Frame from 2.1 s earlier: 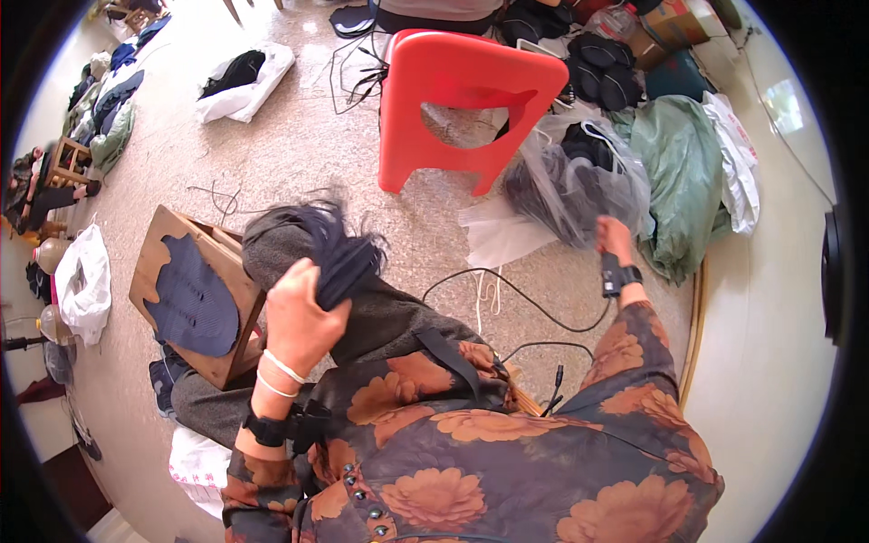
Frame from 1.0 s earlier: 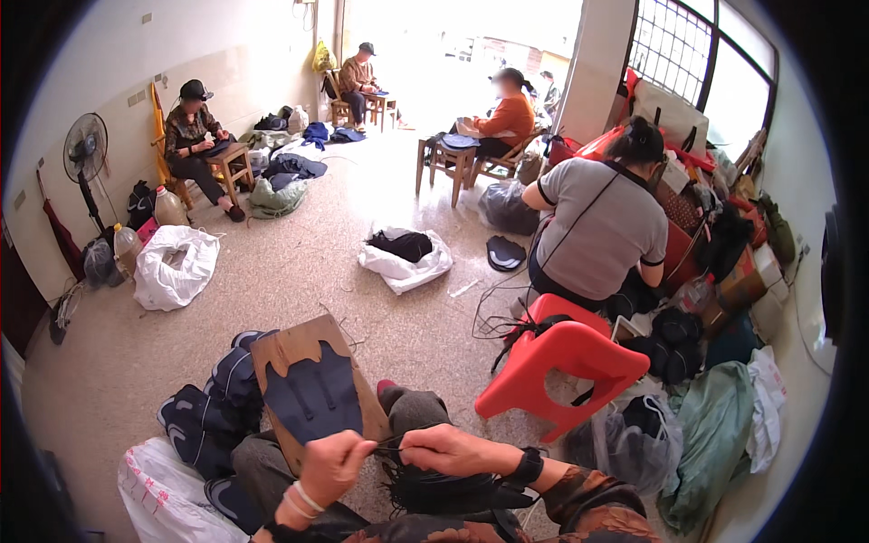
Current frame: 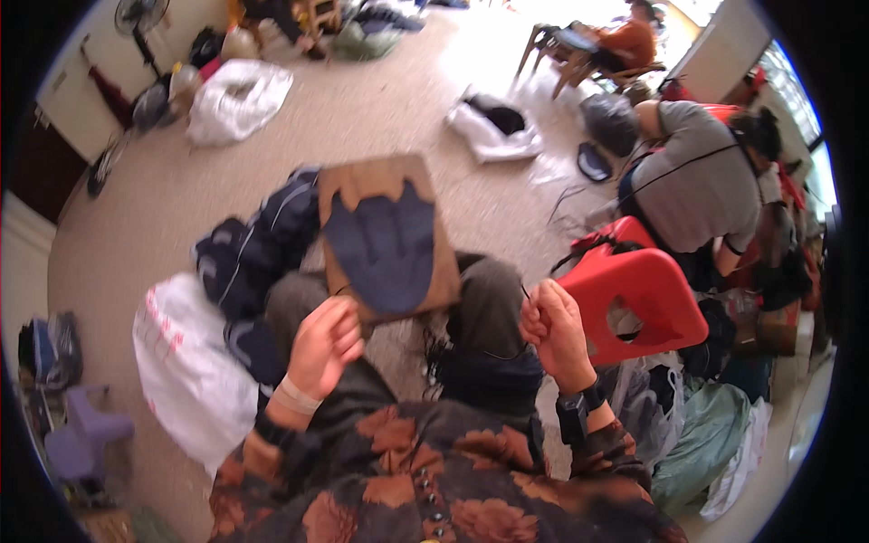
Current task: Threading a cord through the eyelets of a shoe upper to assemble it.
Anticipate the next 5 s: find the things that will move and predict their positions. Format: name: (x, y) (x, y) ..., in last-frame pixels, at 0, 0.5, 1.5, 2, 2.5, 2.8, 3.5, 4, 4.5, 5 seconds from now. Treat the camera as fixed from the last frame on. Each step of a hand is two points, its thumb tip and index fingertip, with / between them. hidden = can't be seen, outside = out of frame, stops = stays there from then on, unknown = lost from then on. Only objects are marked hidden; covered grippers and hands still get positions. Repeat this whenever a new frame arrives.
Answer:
single dark cord: (434, 320) (413, 340) (418, 327) (422, 339) (421, 343) (421, 347) (419, 352) (415, 350) (420, 357) (421, 359)
metal lacing needle: hidden hidden hidden (418, 341) (416, 346) (416, 348) (414, 353) (410, 352) (417, 361) (419, 363)
left hand: (343, 305)/(348, 309) (396, 317)/(398, 299) (400, 322)/(413, 330) (412, 339)/(417, 335) (412, 345)/(416, 340) (411, 348)/(415, 344) (413, 353)/(417, 352) (408, 354)/(404, 351) (413, 360)/(410, 357) (413, 363)/(409, 359)
right hand: (544, 282)/(537, 307) (416, 338)/(415, 336) (435, 333)/(426, 325) (430, 342)/(430, 339) (425, 345)/(427, 344) (427, 348)/(430, 346) (427, 350)/(430, 351) (421, 351)/(419, 353) (427, 357)/(424, 353) (430, 359)/(429, 356)

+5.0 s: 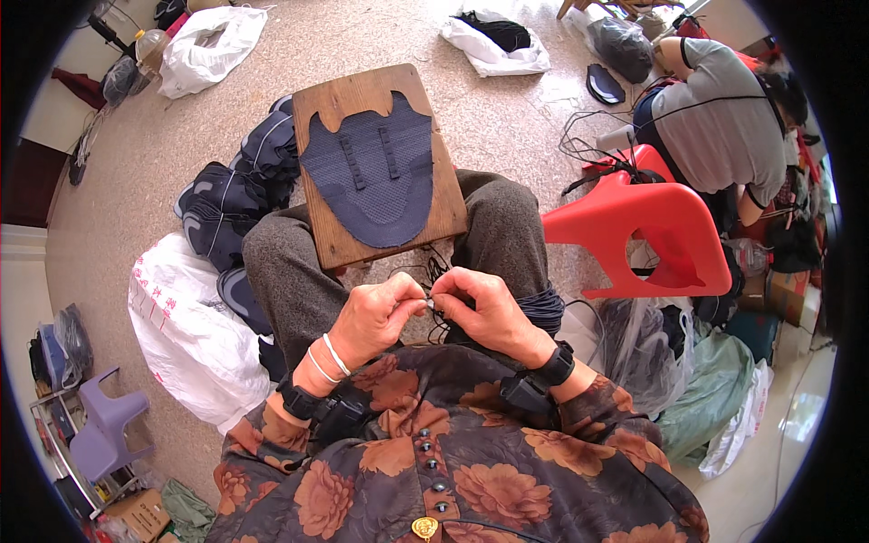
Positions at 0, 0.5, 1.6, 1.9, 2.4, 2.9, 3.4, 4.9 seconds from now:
single dark cord: (430, 297) (427, 296) (430, 298) (462, 285) (496, 300) (449, 308) (480, 327) (421, 346)
metal lacing needle: (428, 301) (423, 298) (425, 298) (471, 232) (623, 238) (434, 260) (469, 274) hidden
left hand: (421, 302)/(416, 297) (419, 299)/(416, 297) (416, 291)/(415, 290) (429, 278)/(450, 308) (348, 294)/(362, 309) (453, 325)/(450, 341) (458, 331)/(462, 334) (429, 357)/(426, 300)
right hand: (440, 297)/(440, 293) (436, 299)/(438, 297) (445, 294)/(444, 295) (489, 252)/(477, 257) (631, 253)/(628, 241) (445, 276)/(429, 284) (499, 274)/(480, 282) (431, 354)/(429, 347)

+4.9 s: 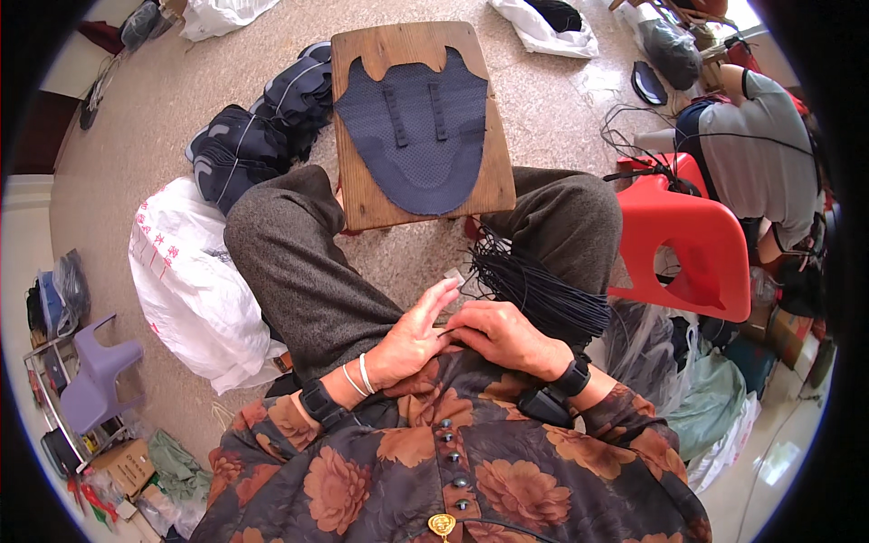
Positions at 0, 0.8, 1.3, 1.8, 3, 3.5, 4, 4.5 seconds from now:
single dark cord: (445, 327) (440, 333) (439, 331) (448, 289) (450, 273) (448, 275) (443, 271) (443, 267)
metal lacing needle: hidden hidden hidden (454, 267) (445, 251) (444, 250) (439, 249) (443, 243)
metal lacing needle: hidden hidden hidden (439, 287) (438, 269) stops
left hand: (452, 340)/(456, 278) (442, 344)/(464, 285) (444, 336)/(470, 287) (440, 299)/(442, 289) (417, 256)/(422, 258) stops
right hand: (456, 338)/(454, 329) (450, 338)/(443, 329) (450, 334)/(448, 329) (452, 299)/(449, 302) (455, 278)/(455, 274) (452, 279)/(450, 277) (444, 274)/(441, 277) (448, 270)/(445, 271)

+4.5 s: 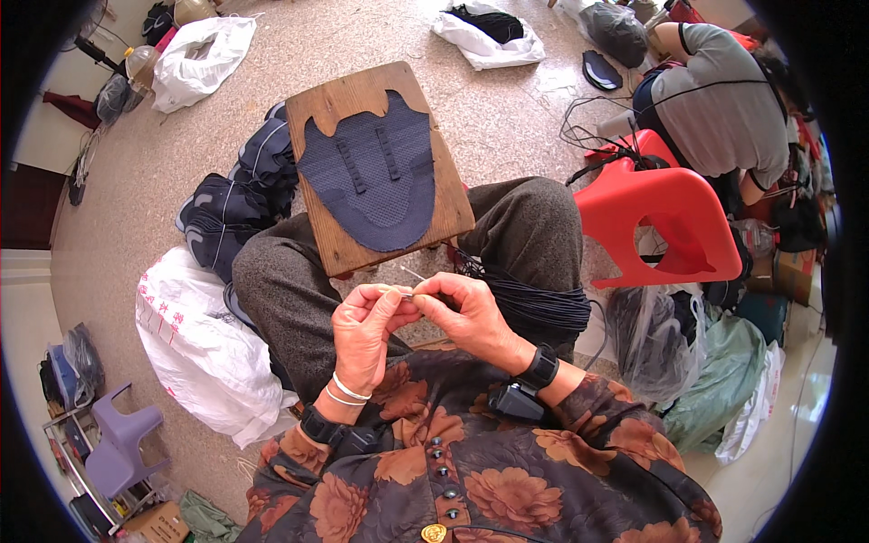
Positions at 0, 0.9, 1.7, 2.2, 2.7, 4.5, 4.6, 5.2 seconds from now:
single dark cord: (415, 295) (417, 298) (418, 296) (418, 292) (415, 290) (385, 167) (385, 164) (395, 208)
metal lacing needle: (411, 273) (414, 271) (417, 268) (418, 262) (418, 262) (537, 74) (529, 83) (411, 173)
metal lacing needle: (407, 296) (409, 298) (408, 296) (408, 292) (406, 290) (226, 164) (237, 164) (363, 175)
left hand: (392, 291)/(396, 291) (393, 292)/(395, 294) (394, 290)/(398, 292) (388, 285)/(394, 287) (390, 286)/(395, 286) (213, 173)/(219, 165) (230, 171)/(237, 164) (359, 180)/(355, 178)
right hand: (419, 296)/(419, 298) (421, 300)/(422, 303) (419, 296)/(421, 298) (421, 292)/(421, 295) (419, 291)/(420, 293) (537, 85)/(533, 75) (528, 89)/(526, 83) (429, 169)/(427, 168)

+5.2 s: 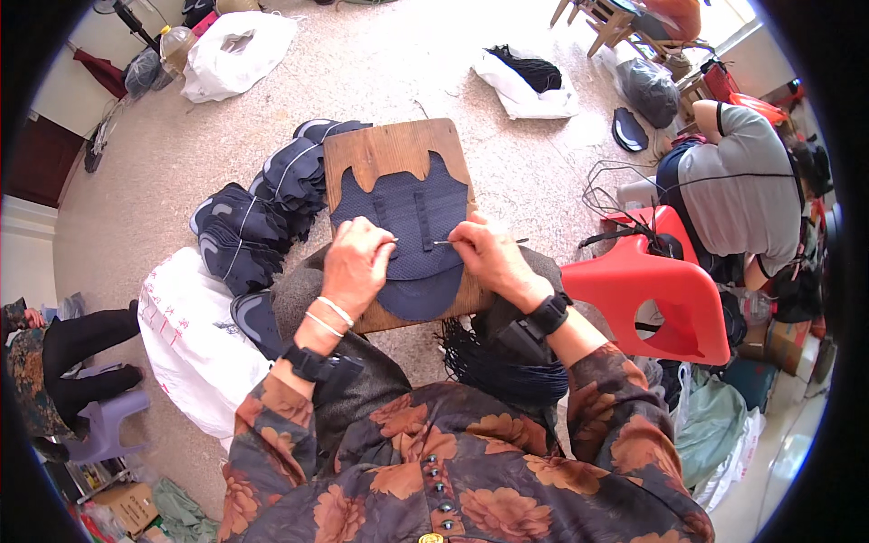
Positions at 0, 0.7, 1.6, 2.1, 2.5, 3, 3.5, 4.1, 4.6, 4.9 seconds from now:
single dark cord: (421, 277) (425, 239) (424, 239) (433, 236) (432, 237) (397, 236) (382, 241) (379, 241) (356, 246) (355, 245)
metal lacing needle: (441, 243) (426, 236) (421, 238) (425, 236) (424, 238) (353, 225) (363, 229) (378, 215) (318, 182) (300, 157)
left hand: (390, 244)/(387, 242) (420, 243)/(418, 238) (416, 243)/(413, 236) (408, 240)/(406, 238) (419, 238)/(419, 235) (354, 229)/(351, 227) (361, 239)/(363, 228) (373, 218)/(365, 226) (303, 188)/(307, 180) (281, 174)/(282, 168)
right hand: (459, 242)/(457, 240) (440, 237)/(441, 237) (436, 233)/(439, 231) (452, 230)/(443, 224) (453, 229)/(443, 225) (446, 239)/(439, 228) (417, 243)/(410, 237) (413, 255)/(405, 247) (411, 262)/(406, 252) (407, 316)/(402, 295)

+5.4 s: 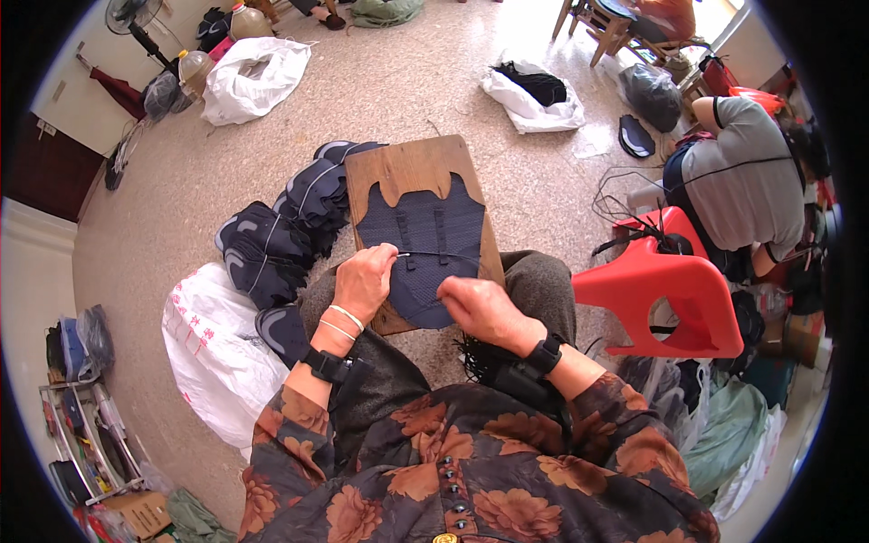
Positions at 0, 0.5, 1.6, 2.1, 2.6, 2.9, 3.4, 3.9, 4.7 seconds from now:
single dark cord: (441, 254) (413, 255) (406, 251) (410, 251) (411, 244) (409, 241) (408, 244) (419, 249) (428, 253)
metal lacing needle: (403, 254) hidden hidden hidden (369, 233) stops
left hand: (391, 257)/(391, 253) (390, 262)/(389, 263) (393, 263)/(388, 263) (403, 262)/(398, 260) (401, 262)/(397, 261) (406, 260)/(400, 260) (403, 260)/(399, 260) (402, 263)/(402, 251) (408, 331)/(414, 324)
right hand: (448, 298)/(447, 294) (438, 261)/(430, 259) (431, 271)/(422, 258) (431, 272)/(423, 252) (435, 268)/(429, 251) (432, 261)/(427, 252) (430, 263)/(428, 251) (444, 253)/(449, 251) (485, 266)/(482, 254)

